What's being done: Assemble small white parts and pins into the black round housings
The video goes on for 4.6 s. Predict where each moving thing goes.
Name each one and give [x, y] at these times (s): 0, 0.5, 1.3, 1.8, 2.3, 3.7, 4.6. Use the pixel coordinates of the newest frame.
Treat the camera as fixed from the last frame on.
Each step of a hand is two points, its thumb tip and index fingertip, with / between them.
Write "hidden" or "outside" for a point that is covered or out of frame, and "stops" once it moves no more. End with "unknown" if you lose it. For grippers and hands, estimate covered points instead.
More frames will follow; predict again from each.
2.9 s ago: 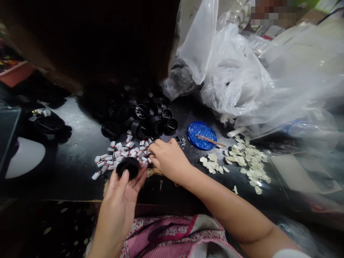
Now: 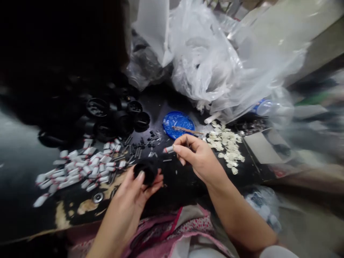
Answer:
black round housing: [145, 172] [143, 175] [117, 191] [122, 185] [121, 184] [127, 191] [130, 204]
small dark screwdriver: [194, 140] [178, 163] [166, 152] [161, 147] [161, 152] [161, 188] [160, 188]
white button with red band and stem: [169, 150] [154, 165] hidden hidden hidden hidden hidden
left hand: [142, 171]/[145, 166] [141, 176]/[141, 165] [115, 188]/[118, 181] [119, 182]/[123, 175] [119, 182]/[121, 174] [125, 184]/[127, 175] [129, 193]/[136, 186]
right hand: [173, 145]/[175, 149] [158, 166]/[159, 166] [150, 154]/[147, 155] [157, 148]/[156, 149] [156, 154]/[155, 154] [137, 192]/[139, 192] [135, 209]/[142, 199]

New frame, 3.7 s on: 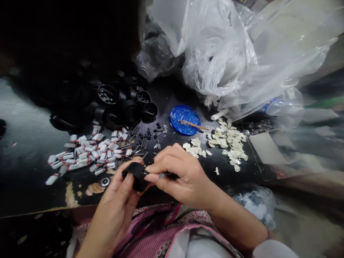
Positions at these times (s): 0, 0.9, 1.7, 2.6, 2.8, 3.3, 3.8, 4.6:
black round housing: [135, 176] [140, 187] [118, 173] [105, 174] [114, 169] [119, 165] [130, 160] [144, 164]
small dark screwdriver: [170, 175] [170, 174] [150, 172] [151, 160] [140, 149] [152, 164] [164, 165] [156, 167]
left hand: [133, 169]/[135, 161] [139, 177]/[144, 172] [117, 167]/[119, 162] [110, 177]/[106, 165] [113, 168]/[113, 159] [120, 163]/[121, 154] [129, 168]/[127, 158] [141, 172]/[139, 161]
right hand: [147, 177]/[148, 176] [145, 192]/[153, 183] [155, 179]/[138, 167] [148, 164]/[143, 165] [141, 150]/[140, 149] [140, 163]/[140, 161] [146, 165]/[145, 166] [153, 164]/[150, 165]

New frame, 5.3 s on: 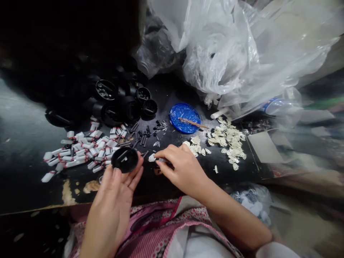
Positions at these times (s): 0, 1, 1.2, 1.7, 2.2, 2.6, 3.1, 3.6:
black round housing: [125, 160] [141, 162] [143, 163] [139, 170] hidden hidden hidden hidden
black round housing: hidden hidden hidden hidden hidden [57, 127] [121, 176] [83, 180]
small dark screwdriver: [165, 162] [156, 174] [157, 175] [158, 182] [138, 167] [147, 165] [143, 171] [117, 152]
flat white teardrop plate: [152, 158] [145, 164] [146, 165] [142, 173] hidden hidden hidden hidden
left hand: [123, 164]/[128, 155] [137, 169]/[133, 162] [139, 172]/[135, 164] [136, 175]/[135, 167] [35, 179]/[25, 155] [80, 143]/[66, 117] [110, 185]/[113, 169] [82, 181]/[78, 168]
right hand: [156, 162]/[154, 160] [149, 169]/[146, 171] [148, 171]/[147, 172] [141, 188]/[141, 187] [139, 174]/[119, 172] [134, 170]/[124, 162] [123, 180]/[125, 175] [117, 151]/[117, 149]

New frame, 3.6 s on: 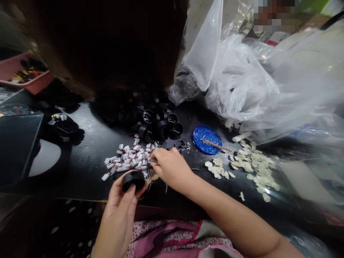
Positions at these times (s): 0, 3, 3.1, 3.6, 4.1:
black round housing: [133, 181] [164, 176] [170, 175] [177, 173] [176, 179]
small dark screwdriver: [152, 163] [226, 147] [226, 151] [211, 164] [211, 176]
white button with red band and stem: hidden [212, 144] [207, 148] [189, 164] [188, 173]
left hand: [134, 182]/[129, 171] [167, 176]/[161, 166] [171, 174]/[168, 166] [178, 172]/[177, 169] [174, 178]/[172, 169]
right hand: [153, 162]/[152, 161] [215, 144]/[217, 146] [212, 147]/[212, 150] [194, 162]/[194, 165] [190, 183]/[186, 171]

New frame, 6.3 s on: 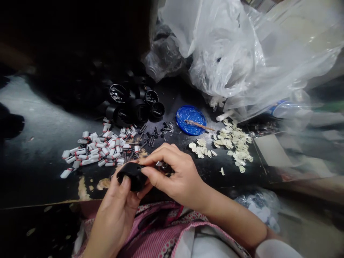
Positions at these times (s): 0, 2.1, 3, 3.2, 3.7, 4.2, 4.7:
black round housing: [132, 176] [136, 169] [140, 165] [149, 162] [154, 164] [152, 164] [143, 159]
small dark screwdriver: [164, 167] [175, 145] [170, 164] [168, 165] [161, 170] [197, 145] [168, 170]
flat white teardrop plate: hidden hidden hidden hidden hidden [191, 145] [156, 165]
left hand: [128, 171]/[131, 162] [139, 172]/[134, 160] [139, 166]/[140, 157] [147, 170]/[144, 157] [154, 176]/[150, 161] [150, 171]/[142, 157] [140, 164]/[144, 156]
right hand: [144, 170]/[143, 167] [171, 148]/[169, 149] [159, 165]/[159, 166] [159, 164]/[157, 166] [158, 169]/[159, 172] [194, 143]/[194, 146] [159, 170]/[157, 169]

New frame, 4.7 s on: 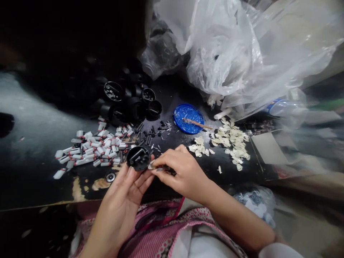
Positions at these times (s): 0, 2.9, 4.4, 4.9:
small dark screwdriver: [164, 169] [140, 176] hidden [147, 172]
right hand: [155, 169]/[153, 168] [133, 181]/[121, 180] unknown

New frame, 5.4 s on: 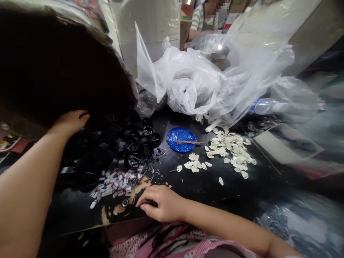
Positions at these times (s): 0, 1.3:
small dark screwdriver: [149, 204] [158, 198]
right hand: [144, 206]/[138, 208] [154, 203]/[144, 201]

